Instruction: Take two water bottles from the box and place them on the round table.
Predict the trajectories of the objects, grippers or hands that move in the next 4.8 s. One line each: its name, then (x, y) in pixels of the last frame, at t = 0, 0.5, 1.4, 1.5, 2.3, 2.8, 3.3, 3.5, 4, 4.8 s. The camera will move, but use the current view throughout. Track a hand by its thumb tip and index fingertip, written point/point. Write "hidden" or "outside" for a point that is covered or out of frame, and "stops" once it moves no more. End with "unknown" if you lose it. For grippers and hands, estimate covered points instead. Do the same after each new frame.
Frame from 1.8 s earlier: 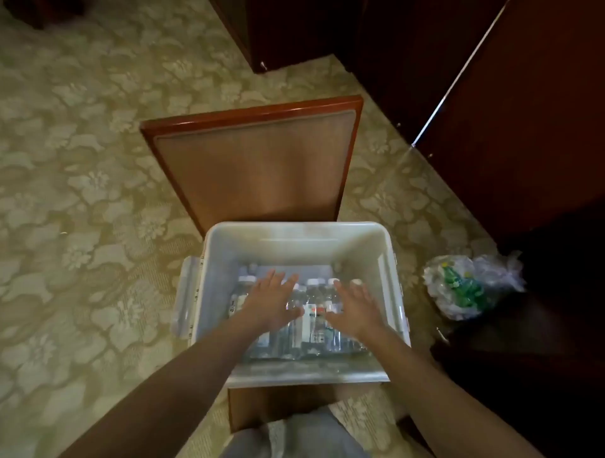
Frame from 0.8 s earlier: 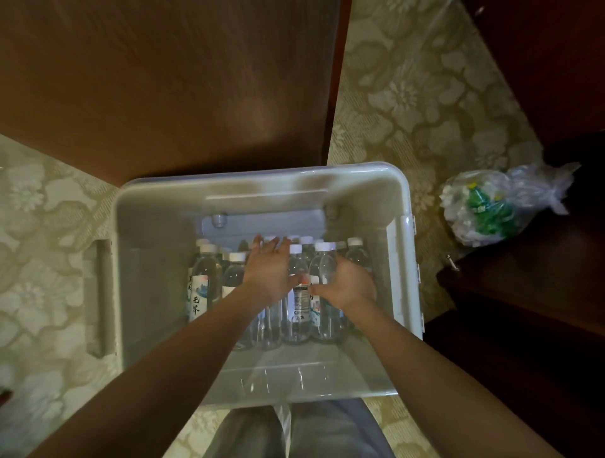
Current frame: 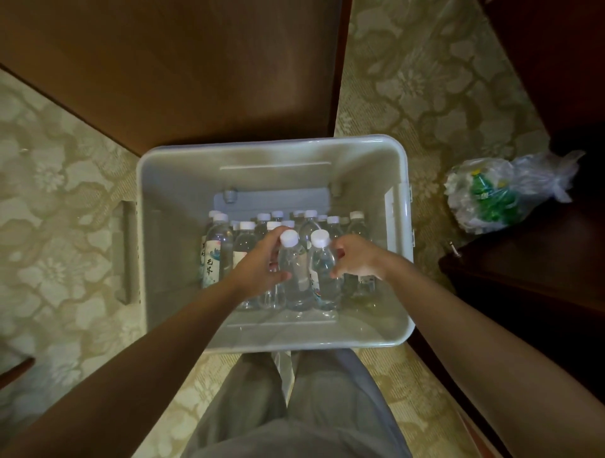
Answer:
clear water bottle with white cap: (295, 271) (288, 274) outside outside outside outside hidden hidden hidden hidden
clear water bottle with white cap: (324, 271) (318, 279) outside hidden hidden hidden hidden hidden hidden hidden
left hand: (290, 278)/(293, 230) (293, 281)/(286, 241) outside outside unknown
right hand: (333, 275)/(333, 263) (314, 273)/(325, 242) outside outside outside unknown

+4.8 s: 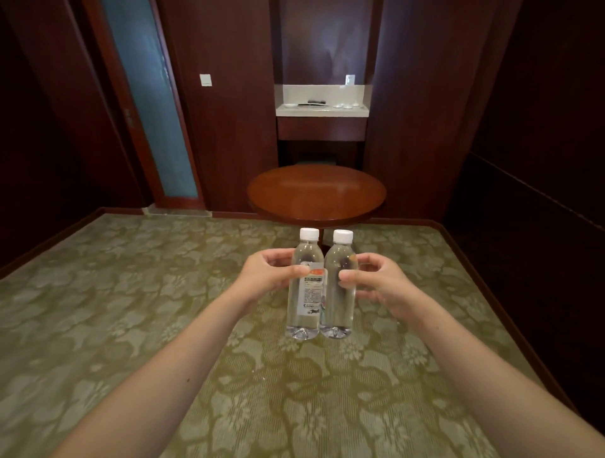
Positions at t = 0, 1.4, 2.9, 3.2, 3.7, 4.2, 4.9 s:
clear water bottle with white cap: (306, 285) (299, 157) (299, 173) (299, 167) stops
clear water bottle with white cap: (339, 285) (311, 155) (308, 170) stops
left hand: (310, 271)/(302, 252) (300, 149)/(298, 145) (299, 170)/(295, 165) (300, 158)/(300, 155) (300, 158)/(300, 157) (300, 157)/(294, 158) (302, 156)/(294, 158)
right hand: (340, 280)/(344, 265) (311, 152)/(313, 149) (307, 170)/(310, 166) (306, 161)/(309, 157) stops

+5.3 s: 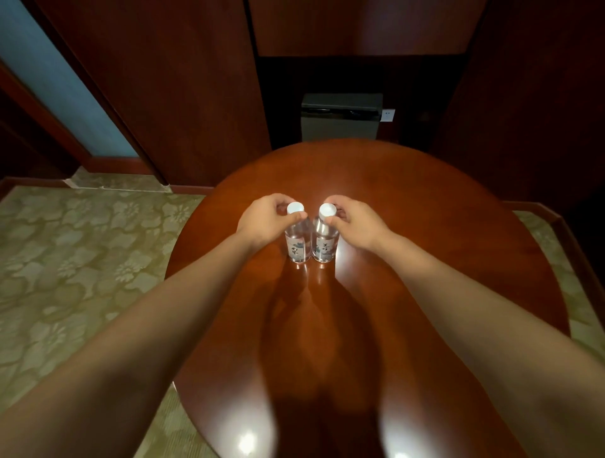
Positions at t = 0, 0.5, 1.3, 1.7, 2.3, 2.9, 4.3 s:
left hand: (306, 213)/(298, 206) (308, 218)/(300, 208) (303, 269)/(301, 236) (293, 350)/(278, 286) outside/(91, 400) outside unknown
right hand: (327, 219)/(322, 212) (328, 220)/(324, 211) (337, 281)/(349, 242) (314, 340)/(322, 276) (194, 456)/(172, 366) outside unknown

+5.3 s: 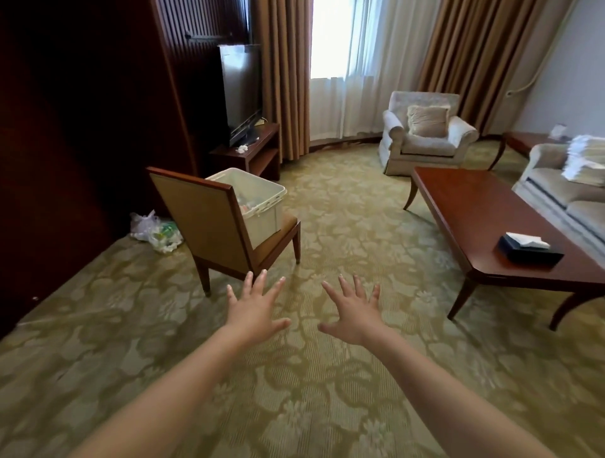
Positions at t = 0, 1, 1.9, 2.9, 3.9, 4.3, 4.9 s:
clear water bottle with white cap: hidden hidden (254, 181) (256, 210) (249, 195) (250, 184) (293, 184)
clear water bottle with white cap: hidden hidden (246, 179) (248, 209) (244, 196) (242, 181) (280, 187)
left hand: (293, 318)/(282, 272) (291, 189)/(276, 175) (248, 184)/(232, 182) (245, 211)/(237, 219) (239, 196)/(236, 197) (231, 185)/(229, 188) (276, 187)/(273, 189)
right hand: (318, 322)/(324, 276) (302, 182)/(294, 166) (248, 180)/(235, 174) (246, 209)/(235, 213) (244, 195)/(232, 201) (240, 180)/(230, 184) (279, 185)/(270, 190)

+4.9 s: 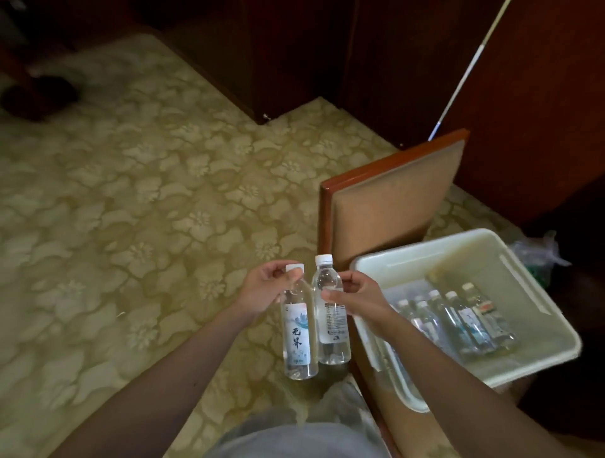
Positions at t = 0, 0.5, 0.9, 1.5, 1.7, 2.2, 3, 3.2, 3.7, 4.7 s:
clear water bottle with white cap: (298, 324) (98, 351) (10, 302) outside outside outside outside outside outside outside
clear water bottle with white cap: (330, 311) (150, 315) (62, 270) outside outside outside outside outside outside outside
left hand: (299, 273)/(300, 267) (87, 294)/(89, 290) outside outside outside outside outside outside outside outside
right hand: (322, 300)/(331, 286) (129, 312)/(143, 283) (31, 266)/(45, 244) outside outside outside outside outside outside outside

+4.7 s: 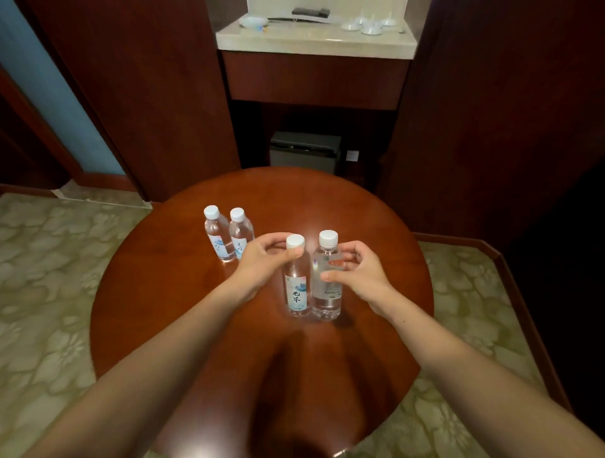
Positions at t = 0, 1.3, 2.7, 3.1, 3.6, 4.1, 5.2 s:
clear water bottle with white cap: (296, 278) (293, 262) (264, 240) stops
clear water bottle with white cap: (327, 277) (318, 268) (318, 268) (318, 268) (318, 268) (317, 268) (309, 266)
left hand: (301, 251)/(296, 237) (287, 260)/(280, 225) (261, 267)/(259, 249) (259, 267)/(259, 248) (285, 267)/(284, 257) (303, 276)/(306, 259) (297, 282)/(300, 255)
right hand: (321, 279)/(336, 252) (301, 250)/(298, 230) (263, 223)/(264, 222) (263, 224)/(264, 224) (291, 238)/(288, 232) (320, 255)/(314, 248) (310, 253)/(309, 247)

